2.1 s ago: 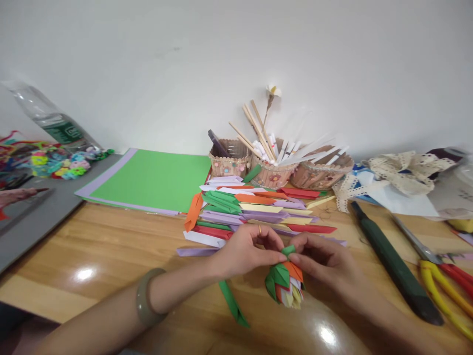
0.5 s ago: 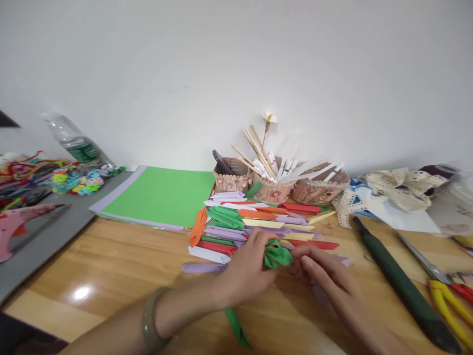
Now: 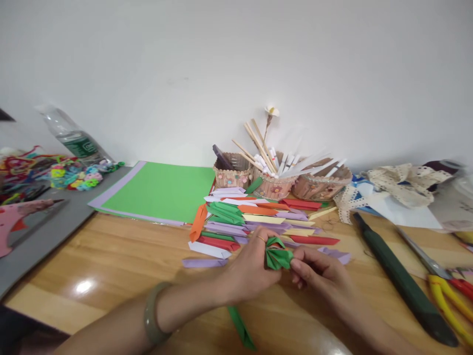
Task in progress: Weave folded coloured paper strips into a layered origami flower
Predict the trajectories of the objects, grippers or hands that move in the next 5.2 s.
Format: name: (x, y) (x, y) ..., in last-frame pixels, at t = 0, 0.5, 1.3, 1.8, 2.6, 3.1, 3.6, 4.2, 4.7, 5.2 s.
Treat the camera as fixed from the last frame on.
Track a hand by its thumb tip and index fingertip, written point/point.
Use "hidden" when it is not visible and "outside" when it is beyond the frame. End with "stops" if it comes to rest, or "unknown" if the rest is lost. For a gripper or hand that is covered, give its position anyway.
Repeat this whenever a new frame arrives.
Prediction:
layered multicoloured origami flower: (278, 254) (278, 257) (284, 259) (286, 256) (294, 275) (311, 257) (303, 263) (286, 243) (285, 253) (288, 261)
left hand: (283, 271)/(280, 245) (285, 272)/(281, 248) (296, 281)/(292, 245) (280, 239)/(294, 248) (286, 257)/(294, 248) (281, 251)/(292, 245) (289, 260)/(300, 250) (284, 260)/(282, 218) (275, 232)/(294, 240) (277, 237)/(294, 242)
right hand: (287, 258)/(295, 277) (287, 260)/(297, 280) (289, 277)/(289, 235) (290, 268)/(286, 236) (273, 279)/(272, 249) (309, 233)/(307, 247) (318, 241)/(288, 250) (286, 258)/(290, 223) (287, 263)/(283, 233) (284, 271)/(280, 247)

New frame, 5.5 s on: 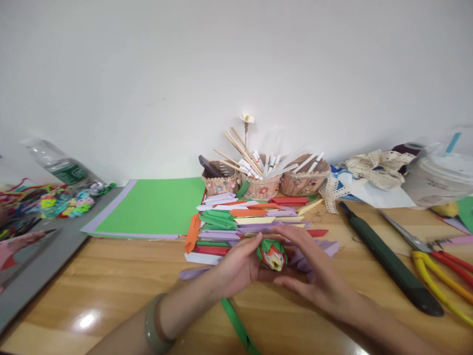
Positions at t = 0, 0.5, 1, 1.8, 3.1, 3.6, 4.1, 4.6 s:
layered multicoloured origami flower: (273, 254) (274, 248) (281, 249) (273, 258) (277, 249) (280, 251) (282, 252) (290, 267)
left hand: (263, 233)/(282, 237) (258, 228)/(281, 232) (276, 255)/(279, 231) (275, 250)/(273, 240) (268, 241)/(278, 233) (281, 259)/(277, 235) (280, 266)/(282, 231) (282, 277)/(287, 239)
right hand: (276, 272)/(273, 232) (276, 262)/(271, 230) (278, 262)/(274, 226) (275, 266)/(261, 234) (279, 261)/(271, 222) (281, 265)/(275, 224) (279, 278)/(284, 216) (277, 279)/(270, 259)

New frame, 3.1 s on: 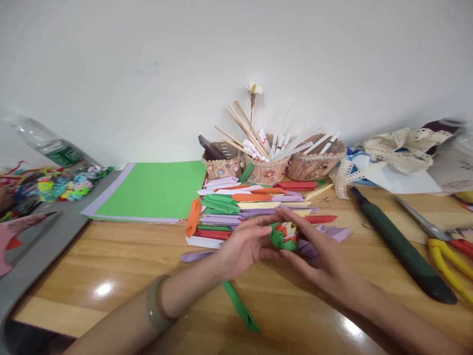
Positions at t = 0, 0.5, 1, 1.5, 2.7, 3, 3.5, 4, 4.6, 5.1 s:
layered multicoloured origami flower: (284, 236) (288, 237) (290, 239) (300, 255) (280, 218) (284, 226) (280, 228) (284, 222) stops
left hand: (275, 227)/(286, 219) (290, 247)/(285, 221) (289, 253)/(290, 217) (290, 264)/(296, 226) (277, 226)/(277, 205) (284, 236)/(280, 211) (287, 235)/(278, 217) (277, 221)/(277, 220) (279, 227)/(273, 222) (281, 232)/(271, 223)
right hand: (285, 247)/(278, 207) (288, 252)/(283, 209) (287, 266)/(295, 201) (285, 266)/(278, 246) (290, 234)/(289, 206) (283, 238)/(284, 210) (286, 238)/(275, 214) (290, 227)/(278, 207) (286, 231)/(276, 207) (286, 233)/(276, 207)

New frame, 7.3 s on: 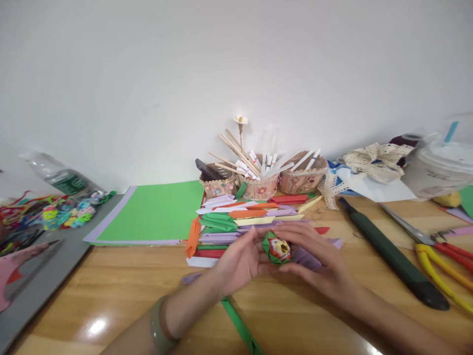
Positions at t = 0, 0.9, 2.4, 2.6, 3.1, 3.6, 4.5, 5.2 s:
layered multicoloured origami flower: (276, 248) (268, 240) (272, 244) (270, 238) (271, 239) (274, 241) (271, 241) (265, 236)
left hand: (257, 227)/(277, 230) (261, 233)/(270, 223) (269, 246)/(277, 235) (268, 245)/(278, 242) (271, 249)/(281, 249) (274, 252)/(285, 249) (275, 254)/(286, 252) (269, 246)/(279, 243)
right hand: (279, 265)/(270, 234) (278, 254)/(276, 225) (283, 246)/(280, 251) (284, 245)/(276, 246) (282, 244)/(283, 255) (278, 253)/(281, 259) (282, 253)/(281, 256) (277, 245)/(277, 254)

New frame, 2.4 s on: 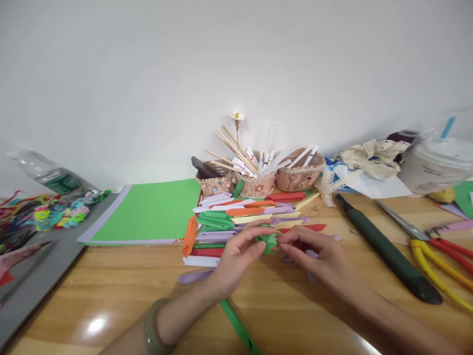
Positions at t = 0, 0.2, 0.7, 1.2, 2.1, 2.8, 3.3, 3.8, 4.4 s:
layered multicoloured origami flower: (268, 242) (267, 236) (267, 237) (270, 239) (268, 239) (262, 234) (265, 237) stops
left hand: (266, 244)/(274, 233) (265, 243)/(274, 240) (267, 247)/(277, 247) (270, 250)/(282, 247) (272, 252)/(282, 250) (266, 244)/(276, 241) (269, 250)/(279, 246) (270, 249)/(277, 243) (272, 252)/(282, 245)
right hand: (280, 243)/(277, 249) (280, 243)/(273, 244) (278, 242)/(280, 253) (274, 251)/(277, 257) (279, 251)/(278, 254) (274, 243)/(273, 252) (273, 246)/(276, 255) (274, 245)/(279, 258) (272, 249)/(279, 260)

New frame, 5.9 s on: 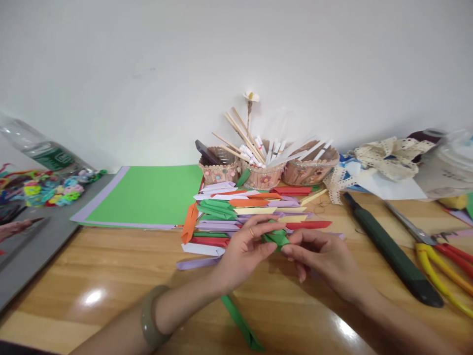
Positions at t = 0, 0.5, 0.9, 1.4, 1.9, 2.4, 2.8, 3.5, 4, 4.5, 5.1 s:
layered multicoloured origami flower: (276, 237) (274, 237) (277, 237) (275, 244) (273, 260) (272, 260) (272, 261) (275, 267) (270, 244) (279, 249) (279, 234)
left hand: (278, 246)/(287, 227) (276, 242)/(283, 225) (278, 247)/(291, 238) (269, 228)/(281, 224) (276, 235)/(286, 238) (276, 235)/(283, 238) (277, 239)/(284, 245) (280, 240)/(286, 253) (264, 226)/(280, 223) (266, 228)/(283, 236) (282, 251)/(279, 215)
right hand: (278, 245)/(288, 256) (280, 243)/(284, 255) (275, 247)/(290, 257) (292, 236)/(282, 228) (285, 254)/(265, 246) (285, 252)/(269, 245) (286, 254)/(275, 253) (280, 250)/(280, 259) (284, 247)/(278, 231) (294, 253)/(281, 235) (296, 245)/(289, 246)

